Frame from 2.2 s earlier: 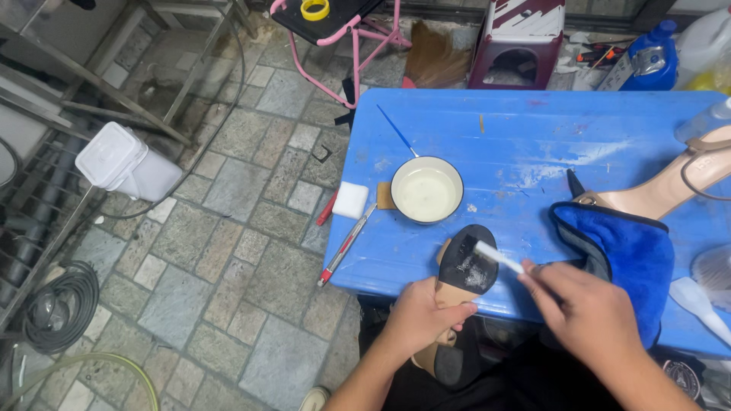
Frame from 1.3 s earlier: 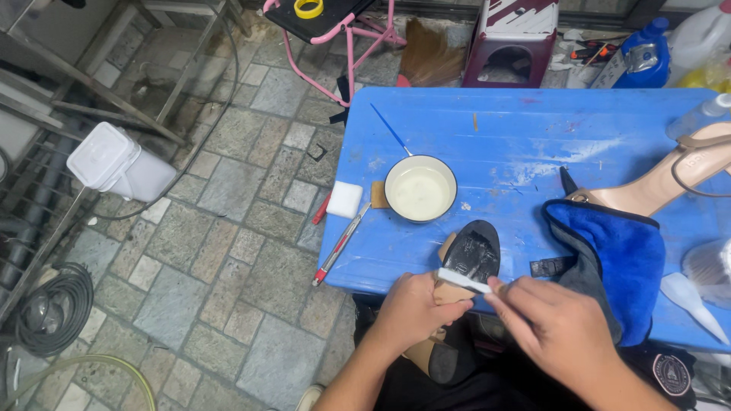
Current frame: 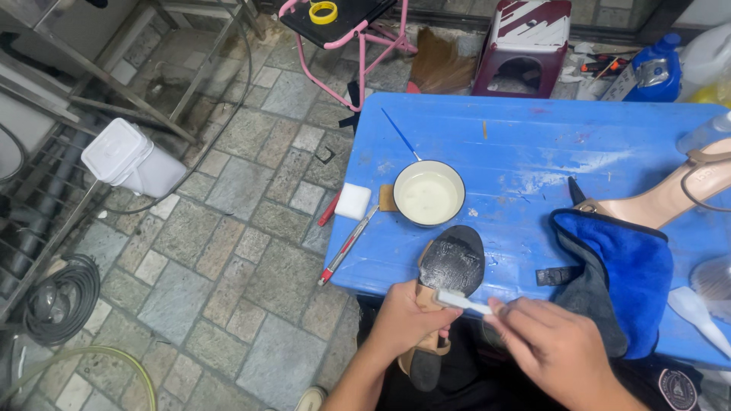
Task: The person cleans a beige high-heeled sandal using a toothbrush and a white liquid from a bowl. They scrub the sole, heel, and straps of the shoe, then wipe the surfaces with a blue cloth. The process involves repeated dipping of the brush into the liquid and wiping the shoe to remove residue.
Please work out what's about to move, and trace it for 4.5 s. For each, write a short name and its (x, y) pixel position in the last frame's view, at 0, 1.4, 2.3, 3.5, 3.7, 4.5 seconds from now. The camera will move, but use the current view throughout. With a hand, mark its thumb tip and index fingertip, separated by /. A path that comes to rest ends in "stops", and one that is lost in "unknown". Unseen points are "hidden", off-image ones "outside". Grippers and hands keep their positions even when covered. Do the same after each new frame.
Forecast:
beige high-heeled sandal: (436, 299) (431, 304) (421, 300) (447, 286) (455, 284) (459, 288)
white toothbrush: (480, 308) (488, 243) (458, 188) (474, 179) (514, 196) (500, 281)
left hand: (458, 312)/(456, 298) (449, 308)/(445, 304) (442, 309)/(435, 301) (467, 295)/(458, 284) (476, 294)/(469, 285) (479, 298)/(474, 287)
right hand: (500, 313)/(510, 309) (498, 258)/(496, 250) (471, 200)/(465, 186) (487, 193)/(484, 177) (527, 219)/(527, 206) (527, 293)/(515, 274)

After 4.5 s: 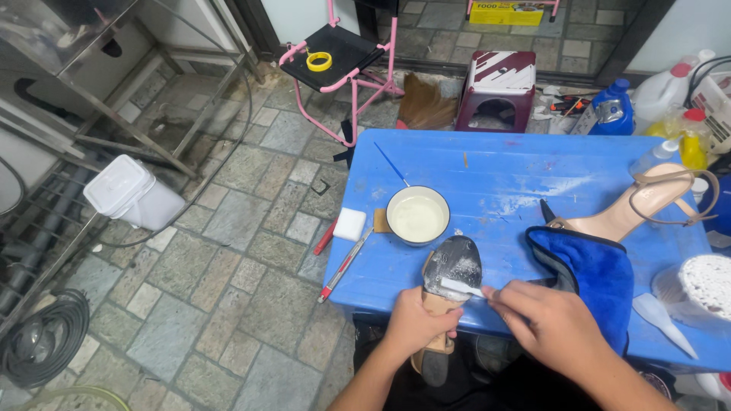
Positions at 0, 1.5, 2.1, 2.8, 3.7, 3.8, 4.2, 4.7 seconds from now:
white toothbrush: (477, 292) (482, 257) (476, 284) (491, 286) (481, 273) (496, 258) (483, 272) (497, 266)
right hand: (502, 302)/(490, 286) (492, 284)/(492, 280) (489, 304)/(492, 300) (506, 307)/(500, 295) (499, 285)/(500, 274) (506, 272)/(507, 264) (493, 283)/(493, 272) (503, 288)/(503, 277)

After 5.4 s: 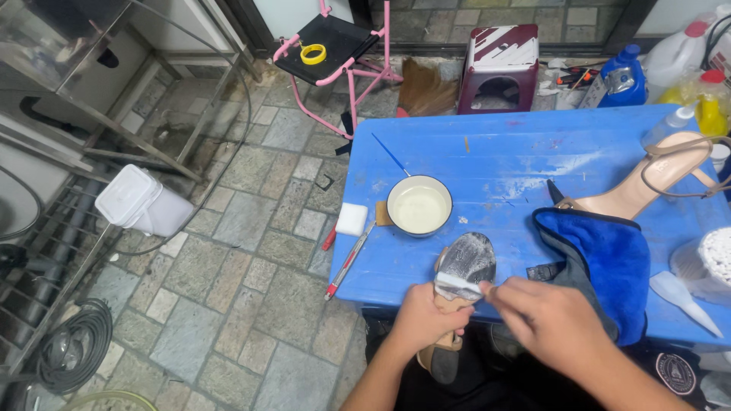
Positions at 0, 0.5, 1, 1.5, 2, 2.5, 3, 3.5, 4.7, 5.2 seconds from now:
beige high-heeled sandal: (452, 303) (452, 304) (452, 307) (450, 310) (451, 310) (459, 312) (480, 335) (507, 331) (491, 328) (470, 340)
white toothbrush: (476, 289) (501, 289) (514, 229) (485, 222) (474, 222) stops
blue and gray cloth: (598, 263) (598, 263) (598, 263) (598, 263) (598, 263) (611, 288) (492, 295) (526, 305) (517, 304) (490, 286)
left hand: (472, 311)/(469, 301) (473, 312)/(470, 301) (472, 314)/(467, 305) (470, 321)/(467, 308) (469, 320)/(467, 309) (478, 323)/(475, 312) (507, 353)/(501, 339) (515, 375)/(500, 355) (497, 359)/(477, 346) (490, 348)/(479, 325)
right hand: (499, 298)/(489, 280) (513, 303)/(510, 290) (526, 250)/(526, 236) (496, 228)/(493, 218) (494, 226)/(493, 212) (642, 278)/(648, 287) (484, 323)/(481, 267) (531, 263)/(521, 251) (511, 269)/(528, 262) (477, 313)/(492, 297)

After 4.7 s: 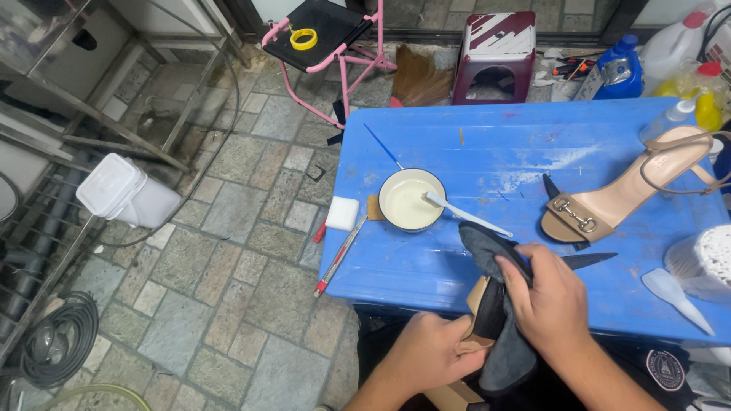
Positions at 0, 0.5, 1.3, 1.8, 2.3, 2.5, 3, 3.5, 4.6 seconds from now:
beige high-heeled sandal: (480, 322) (459, 334) (407, 302) (345, 295) (358, 293) (358, 295) (361, 291) (384, 299) (388, 293)
white toothbrush: (466, 215) (466, 215) (466, 215) (453, 204) (425, 200) (426, 198) (471, 224) (479, 265) (477, 252)
blue and gray cloth: (505, 299) (478, 281) (562, 257) (586, 253) stops
left hand: (485, 353)/(465, 340) (478, 342)/(467, 318) (416, 311)/(430, 301) (367, 289)/(346, 259) (369, 285)/(362, 266) (371, 285)/(361, 264) (379, 277)/(370, 263) (416, 283)/(402, 278) (419, 280)/(404, 277)
right hand: (501, 262)/(518, 255) (465, 308)/(480, 291) (558, 246)/(575, 210) (451, 213)/(451, 198) (439, 204)/(435, 201) (441, 204)/(437, 199) (480, 239)/(474, 217) (488, 280)/(489, 266) (482, 270)/(483, 258)

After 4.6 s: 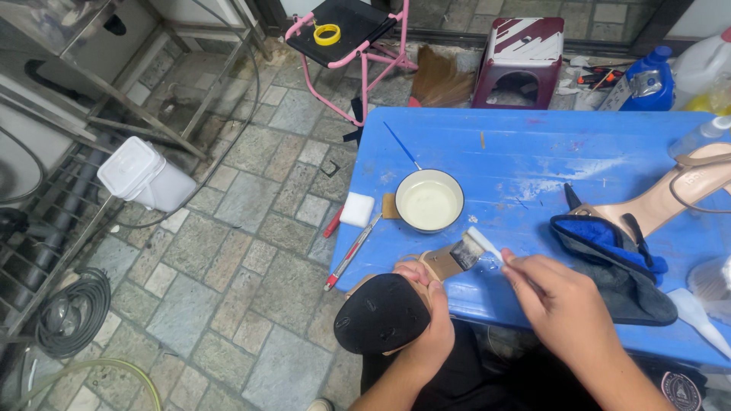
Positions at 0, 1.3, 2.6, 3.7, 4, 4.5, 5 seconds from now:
beige high-heeled sandal: (405, 295) (400, 295) (403, 298) (445, 302) (456, 308) (464, 312) (425, 318)
white toothbrush: (500, 258) (490, 264) (488, 265) (535, 263) (515, 265) (507, 266) (539, 267)
left hand: (437, 283)/(423, 279) (430, 284)/(418, 278) (429, 285)/(421, 281) (474, 322)/(467, 326) (481, 329)/(484, 347) (487, 334)/(492, 351) (452, 294)/(438, 304)
right hand: (503, 276)/(505, 265) (492, 278)/(494, 266) (491, 284)/(492, 273) (496, 293)/(531, 257) (469, 293)/(505, 254) (476, 295)/(486, 263) (542, 280)/(526, 262)

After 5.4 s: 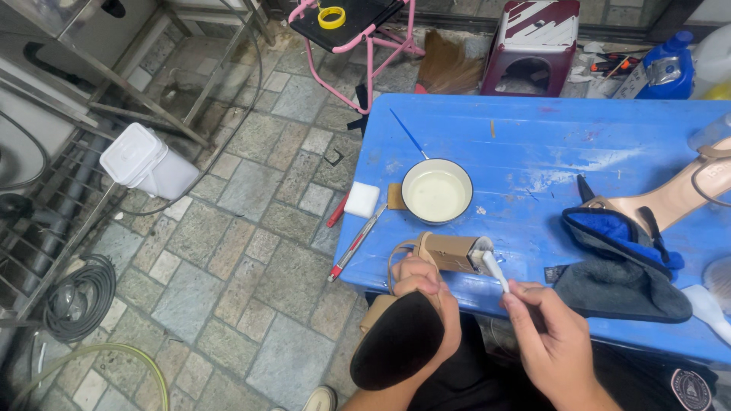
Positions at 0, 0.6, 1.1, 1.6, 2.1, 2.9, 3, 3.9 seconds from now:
beige high-heeled sandal: (418, 306) (416, 302) (384, 294) (392, 294) (413, 295) (417, 310) (432, 326) (459, 322)
white toothbrush: (505, 285) (507, 275) (536, 233) (484, 209) (493, 214) stops
blue and gray cloth: (621, 265) (621, 265) (621, 265) (621, 265) (591, 266) (514, 290) (502, 270) (545, 288)
left hand: (443, 286)/(431, 286) (441, 285)/(428, 285) (417, 286)/(396, 277) (422, 292)/(409, 281) (437, 288)/(437, 287) (466, 329)/(456, 305) (479, 348)/(469, 321) (473, 310)/(479, 316)
right hand: (515, 301)/(514, 288) (516, 287)/(518, 280) (543, 248)/(551, 237) (497, 213)/(494, 205) (597, 268)/(623, 250) (487, 323)/(492, 296) (474, 311)/(486, 276) (568, 279)/(577, 275)

